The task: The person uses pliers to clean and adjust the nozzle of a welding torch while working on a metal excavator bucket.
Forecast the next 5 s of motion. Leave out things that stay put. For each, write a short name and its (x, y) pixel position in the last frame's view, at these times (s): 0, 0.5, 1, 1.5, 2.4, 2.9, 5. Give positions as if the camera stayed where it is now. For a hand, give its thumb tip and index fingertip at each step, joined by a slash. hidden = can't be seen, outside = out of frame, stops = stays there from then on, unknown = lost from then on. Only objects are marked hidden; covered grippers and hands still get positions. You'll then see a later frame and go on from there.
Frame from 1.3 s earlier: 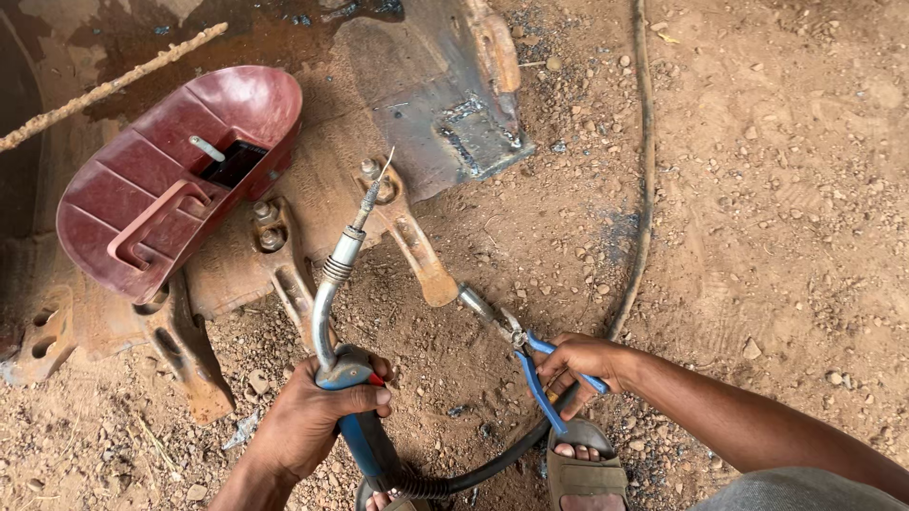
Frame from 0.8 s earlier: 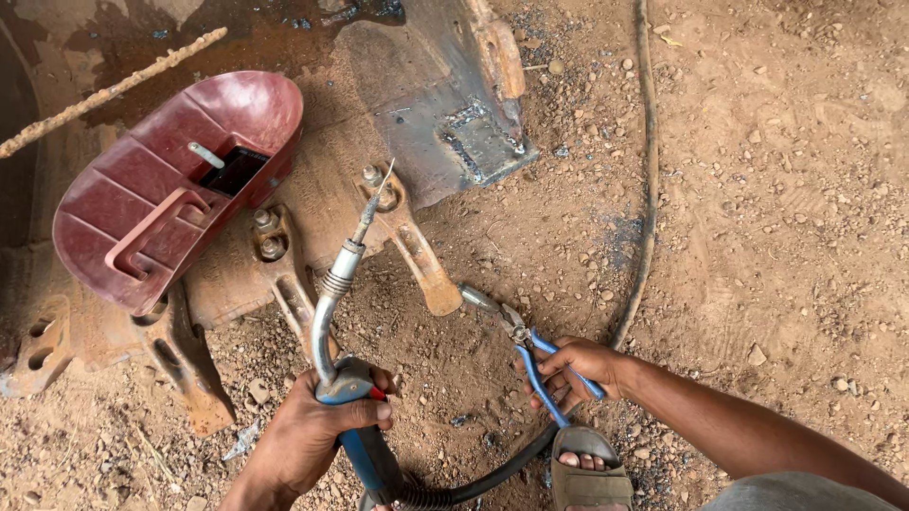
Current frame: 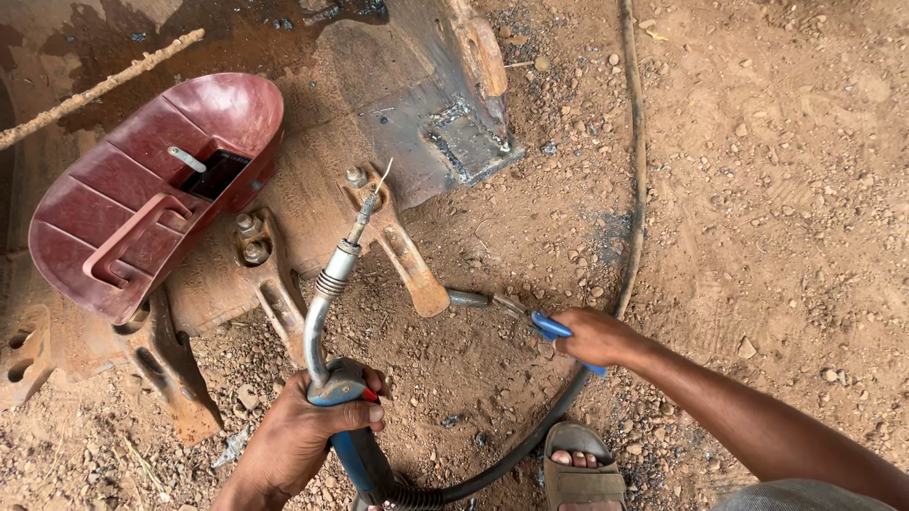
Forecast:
welding torch with blue handle: (330, 380) (325, 384) (324, 384) (346, 391) (384, 406) (374, 429) (358, 370)
blue-handled pliers: (545, 324) (536, 318) (531, 314) (671, 231) (709, 204) (791, 237) (741, 391)
metal torch nozzle: (467, 298) (467, 298) (464, 293) (541, 207) (519, 308) (503, 461) (335, 239)
left hand: (381, 413)/(379, 389) (377, 417)/(375, 391) (378, 419)/(374, 392) (386, 441)/(389, 411) (410, 474)/(424, 439) (401, 499)/(417, 459) (414, 406)/(412, 378)
right hand: (555, 345)/(553, 348) (560, 334)/(560, 339) (552, 332)/(553, 333) (662, 258)/(648, 244) (772, 191)/(710, 155) (772, 183)/(705, 132) (716, 392)/(724, 352)

